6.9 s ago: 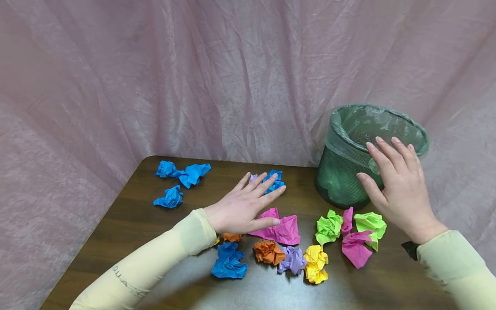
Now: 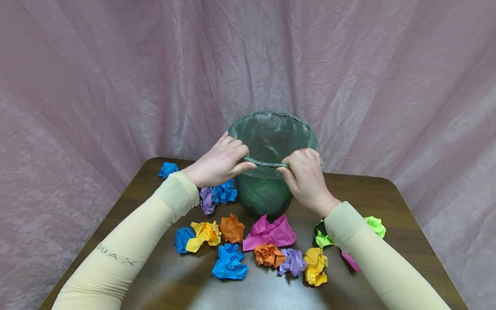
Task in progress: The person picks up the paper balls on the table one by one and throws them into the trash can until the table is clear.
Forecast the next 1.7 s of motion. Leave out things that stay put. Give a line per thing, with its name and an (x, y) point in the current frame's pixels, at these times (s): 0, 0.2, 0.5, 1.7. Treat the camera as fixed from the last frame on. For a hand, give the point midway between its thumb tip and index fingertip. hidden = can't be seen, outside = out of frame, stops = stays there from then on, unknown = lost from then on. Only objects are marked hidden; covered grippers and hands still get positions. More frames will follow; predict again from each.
left hand: (246, 165) (247, 165) (247, 165) (245, 154)

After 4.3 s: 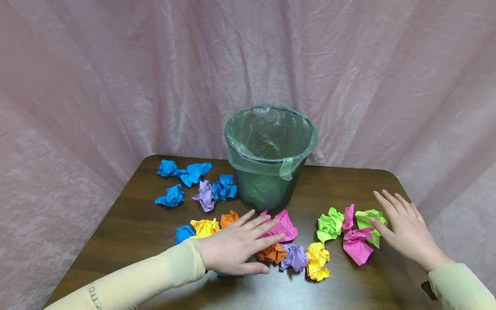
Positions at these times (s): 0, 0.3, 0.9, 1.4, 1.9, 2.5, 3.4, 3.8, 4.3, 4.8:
lime green paper ball: (370, 225) (370, 225) (370, 225) (368, 222) (365, 218) (363, 217) (361, 209) (362, 202) (365, 197) (371, 192)
left hand: (274, 251) (302, 257) (328, 258) (335, 257) unknown
right hand: (369, 205) (365, 205) (372, 207) (357, 210) (356, 212) (357, 216) (357, 208) (357, 201) (359, 195) (361, 190)

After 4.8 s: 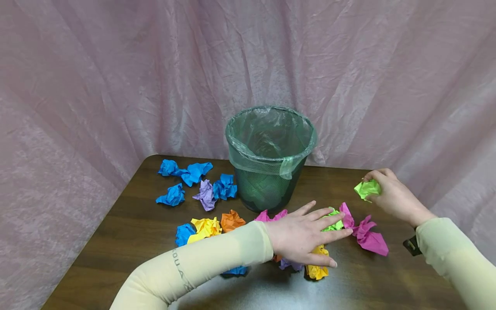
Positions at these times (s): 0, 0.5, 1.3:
lime green paper ball: (367, 189) (372, 178) (364, 155)
left hand: (342, 247) (339, 241) (331, 219)
right hand: (361, 190) (364, 180) (356, 159)

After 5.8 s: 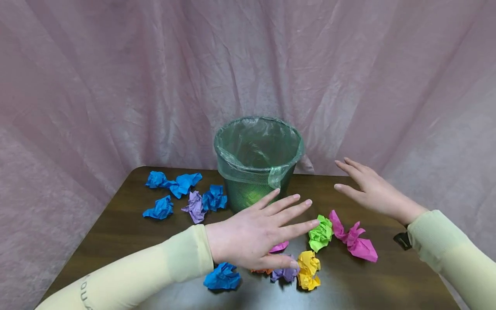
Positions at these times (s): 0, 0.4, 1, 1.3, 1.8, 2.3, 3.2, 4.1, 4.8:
small pink paper ball: (355, 239) (355, 239) (355, 239) (350, 236) (350, 236) (348, 236) (352, 230) stops
left hand: (304, 242) (311, 258) (316, 272) unknown
right hand: (332, 174) (335, 203) (337, 234) (339, 239) (344, 241) (340, 238) (344, 233) (352, 238) (356, 234)

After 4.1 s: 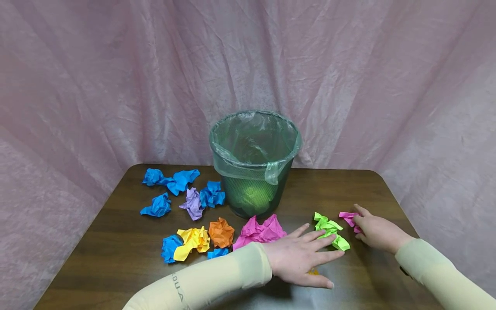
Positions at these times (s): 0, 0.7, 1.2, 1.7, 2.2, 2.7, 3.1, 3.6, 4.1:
small pink paper ball: (352, 221) (352, 224) (352, 213) (354, 204) (356, 195) (358, 184) (357, 177) (352, 166) (346, 158)
left hand: (335, 268) (335, 265) (332, 254) (331, 244) (328, 237) (326, 227) (323, 224) (317, 209) (293, 182)
right hand: (351, 231) (355, 228) (355, 219) (353, 211) (355, 202) (357, 189) (356, 182) (350, 170) (342, 162)

